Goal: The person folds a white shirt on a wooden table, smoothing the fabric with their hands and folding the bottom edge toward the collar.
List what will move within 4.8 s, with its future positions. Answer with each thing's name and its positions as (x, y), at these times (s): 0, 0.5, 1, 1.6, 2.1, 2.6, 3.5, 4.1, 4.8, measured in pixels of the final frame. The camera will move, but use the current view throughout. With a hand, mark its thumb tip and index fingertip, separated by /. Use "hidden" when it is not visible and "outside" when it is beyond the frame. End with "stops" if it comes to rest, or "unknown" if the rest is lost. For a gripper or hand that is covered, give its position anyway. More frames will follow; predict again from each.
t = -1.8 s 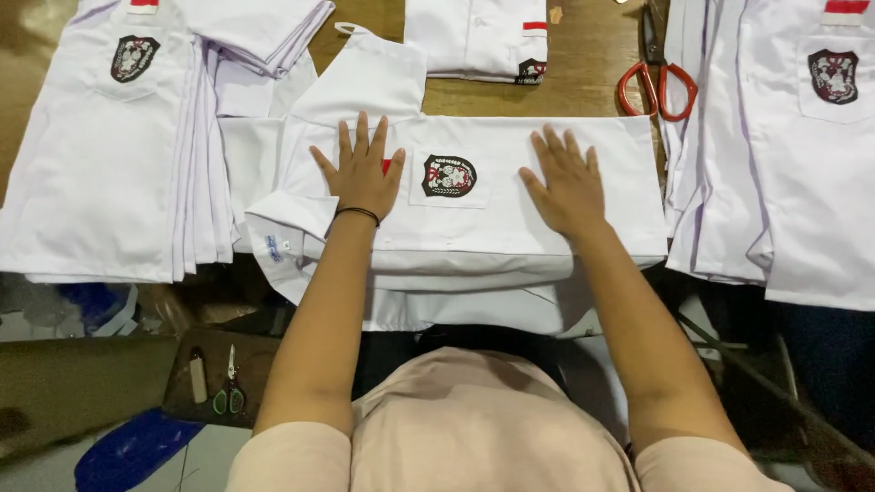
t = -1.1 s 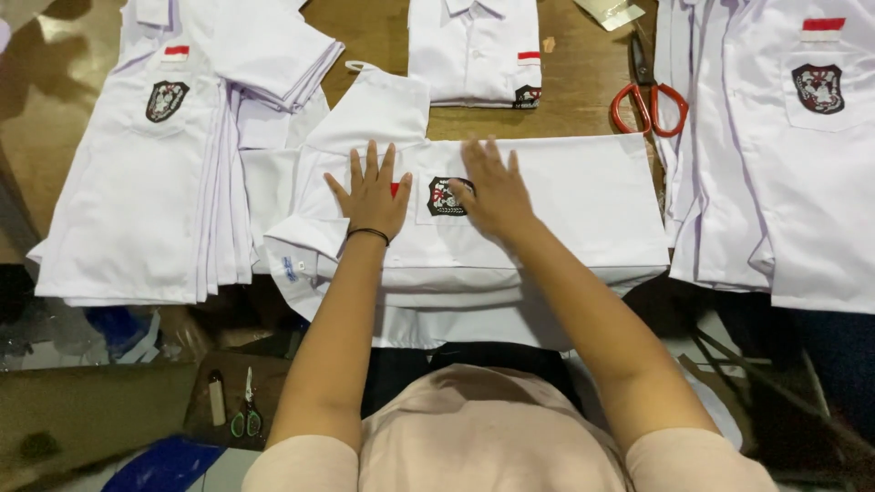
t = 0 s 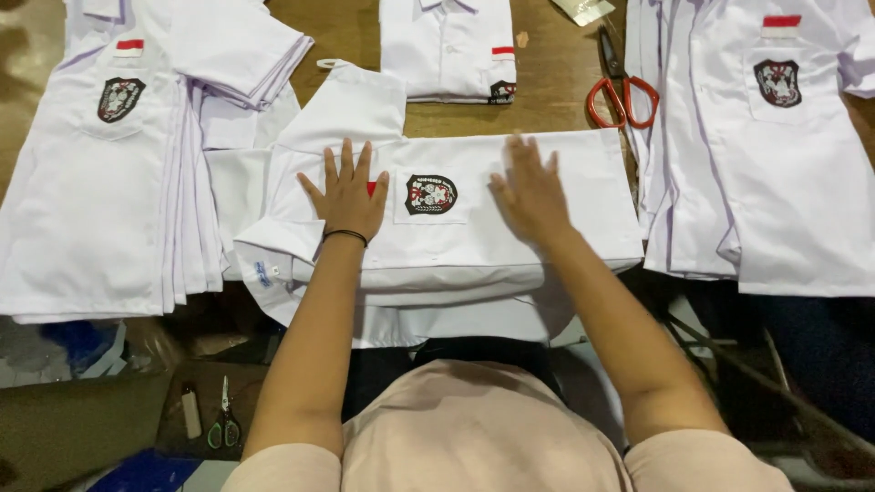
white uniform shirt with badge: (440, 249) (440, 249) (440, 249) (440, 249) (440, 249) (440, 249) (440, 249) (440, 249) (457, 233)
left hand: (385, 174)/(366, 147) (387, 178)/(368, 151) (390, 177)/(370, 150) (382, 180)/(363, 152) (373, 178)/(352, 151) (441, 204)/(429, 173) (411, 177)/(372, 149) (360, 169)/(309, 154) (295, 150)/(275, 141)
right hand: (493, 175)/(509, 139) (503, 212)/(520, 177) (567, 180)/(591, 145) (474, 212)/(486, 177) (552, 198)/(573, 170) (551, 196)/(572, 166) (549, 194)/(570, 164) (558, 190)/(575, 159) (604, 138)/(630, 126)

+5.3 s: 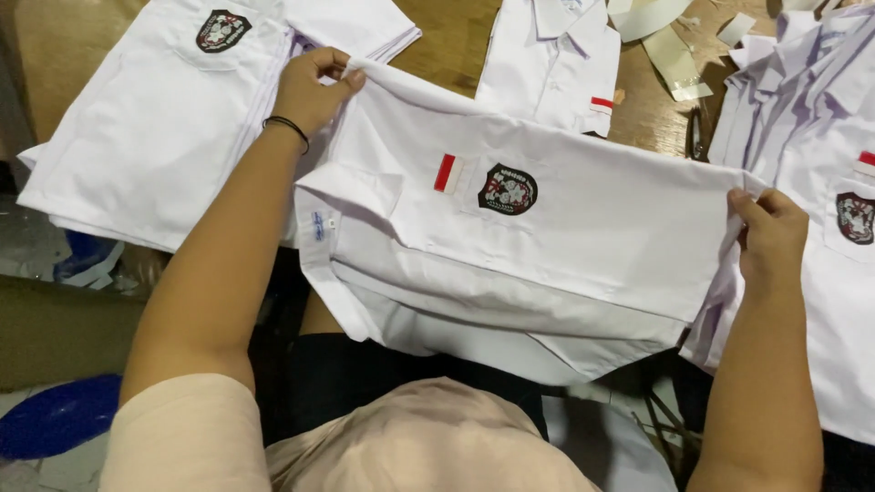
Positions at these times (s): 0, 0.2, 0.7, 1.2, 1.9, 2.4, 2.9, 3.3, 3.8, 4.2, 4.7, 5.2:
white uniform shirt with badge: (513, 246) (527, 229) (535, 197) (522, 193) (508, 201) (506, 210) (503, 204) (510, 203) (509, 198) (511, 197) stops
left hand: (360, 76)/(352, 68) (372, 43)/(368, 37) (380, 29)/(387, 19) (416, 273)/(422, 234) (384, 203)/(378, 196) (395, 166)/(378, 175) (393, 166)/(367, 179) (398, 164)/(351, 175) (370, 166)/(341, 168) (371, 164)/(346, 163) (505, 240)/(518, 219) (469, 240)/(462, 205)
right hand: (732, 193)/(746, 210) (740, 164)/(755, 183) (739, 118)/(750, 127) (561, 276)/(562, 264) (518, 333)/(515, 329) (545, 336)/(570, 334) (573, 341)/(574, 338) (700, 319)/(705, 324) (678, 248)/(679, 256) (684, 249)/(684, 255) (504, 258)/(508, 222) (573, 270)/(597, 240)

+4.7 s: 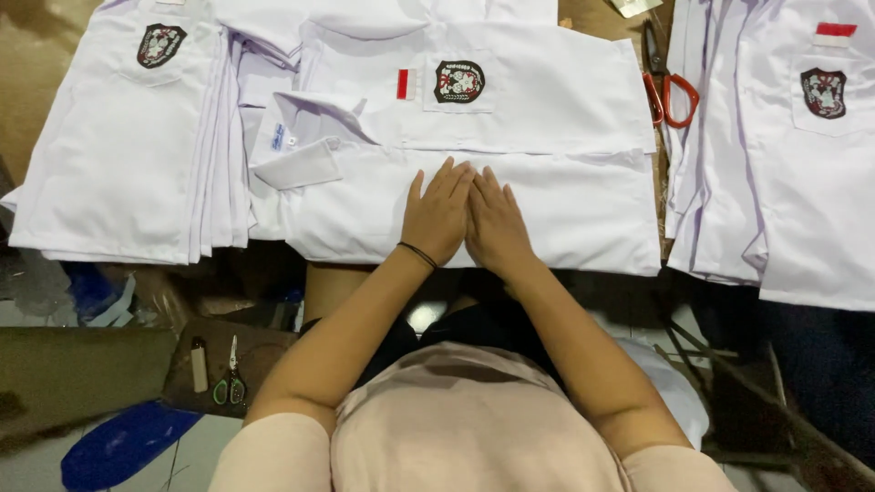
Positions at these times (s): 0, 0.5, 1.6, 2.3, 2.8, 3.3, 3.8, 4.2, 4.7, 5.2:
white uniform shirt with badge: (465, 150) (469, 154) (475, 164) (479, 160) (478, 157) (488, 162) (491, 162) (485, 157) (476, 148) (484, 157)
left hand: (462, 196)/(472, 172) (426, 203)/(415, 170) (396, 196)/(388, 169) (395, 206)/(381, 167) (400, 207)/(391, 182) (468, 212)/(461, 179) (338, 257)/(342, 243) (290, 145)/(274, 121) (321, 65)/(305, 93) (337, 33)/(312, 39)
right hand: (467, 214)/(464, 178) (536, 211)/(557, 178) (643, 160)/(649, 160) (667, 159)/(669, 164) (626, 159)/(634, 139) (511, 220)/(511, 190) (697, 292)/(706, 291) (673, 176)/(681, 171) (655, 114)/(677, 122) (650, 104)/(654, 108)

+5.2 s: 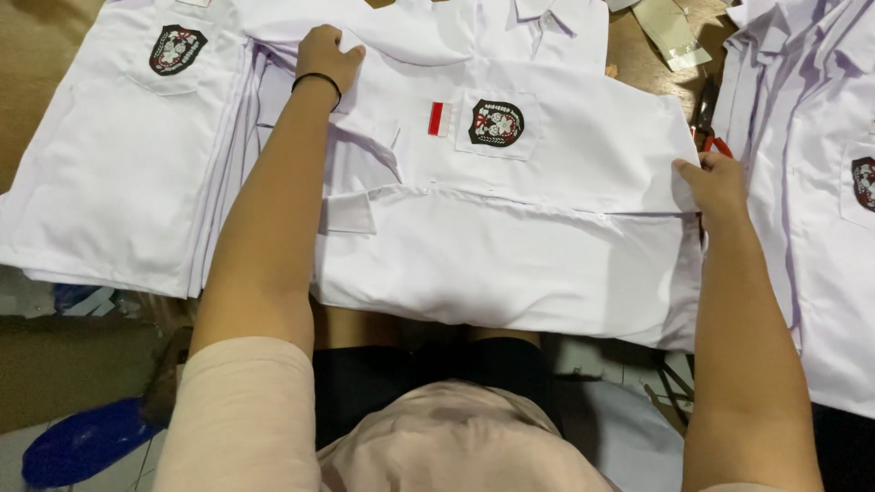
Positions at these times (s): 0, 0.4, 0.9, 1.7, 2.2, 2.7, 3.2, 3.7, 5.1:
white uniform shirt with badge: (499, 194) (499, 174) (485, 155) (490, 182) (494, 186) (488, 184) (487, 175) stops
left hand: (358, 48)/(331, 53) (346, 9)/(316, 9) (359, 101)/(354, 59) (318, 269)/(302, 258) (321, 240)/(309, 222) (304, 323)/(310, 307) (467, 229)/(462, 196) (462, 237)/(449, 195) (502, 287)/(505, 246)
right hand: (677, 161)/(680, 166) (698, 135)/(706, 136) (668, 183)/(679, 168) (661, 295)/(683, 284) (654, 296)/(677, 286) (649, 294)/(658, 293) (477, 244)/(479, 211) (596, 264)/(608, 229) (676, 311)/(693, 285)

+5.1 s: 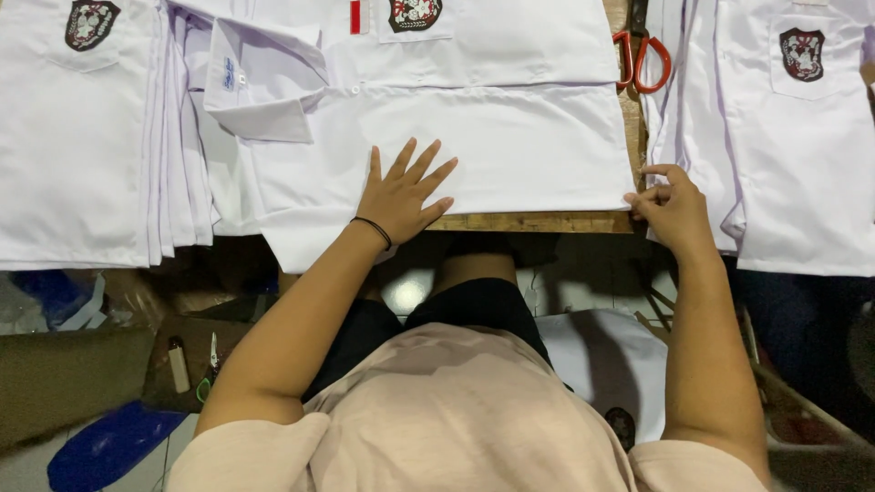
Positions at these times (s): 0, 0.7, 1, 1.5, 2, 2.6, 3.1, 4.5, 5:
left hand: (454, 200)/(453, 163) (461, 159)/(457, 134) (437, 155)/(424, 121) (438, 155)/(425, 120) (457, 147)/(452, 117) (415, 138)/(400, 108) (431, 157)/(416, 120) (435, 161)/(435, 132) (319, 148)/(294, 117)
right hand: (628, 202)/(642, 174) (516, 161)/(523, 139) (518, 133)/(528, 109) (567, 114)/(592, 89) (459, 156)/(473, 123) (486, 133)/(500, 105) (469, 155)/(481, 122) (433, 156)/(436, 119) (429, 149)/(441, 115)

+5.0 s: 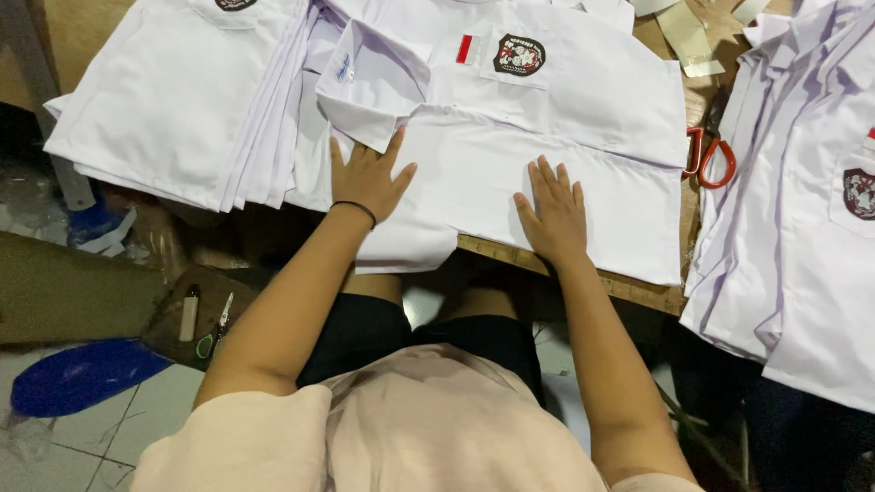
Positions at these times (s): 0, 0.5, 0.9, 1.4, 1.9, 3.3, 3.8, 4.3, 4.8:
left hand: (416, 165)/(398, 131) (322, 163)/(312, 136) (349, 217)/(355, 194) (397, 201)/(403, 190) (435, 182)/(420, 136) (468, 186)/(463, 154) (473, 189)/(467, 158) stops
right hand: (514, 195)/(531, 167) (510, 190)/(527, 163) (507, 189)/(524, 162) (508, 190)/(525, 163) (510, 189)/(526, 163) (474, 190)/(482, 159) (623, 206)/(642, 184) (557, 202)/(588, 174) (582, 217)/(609, 189)

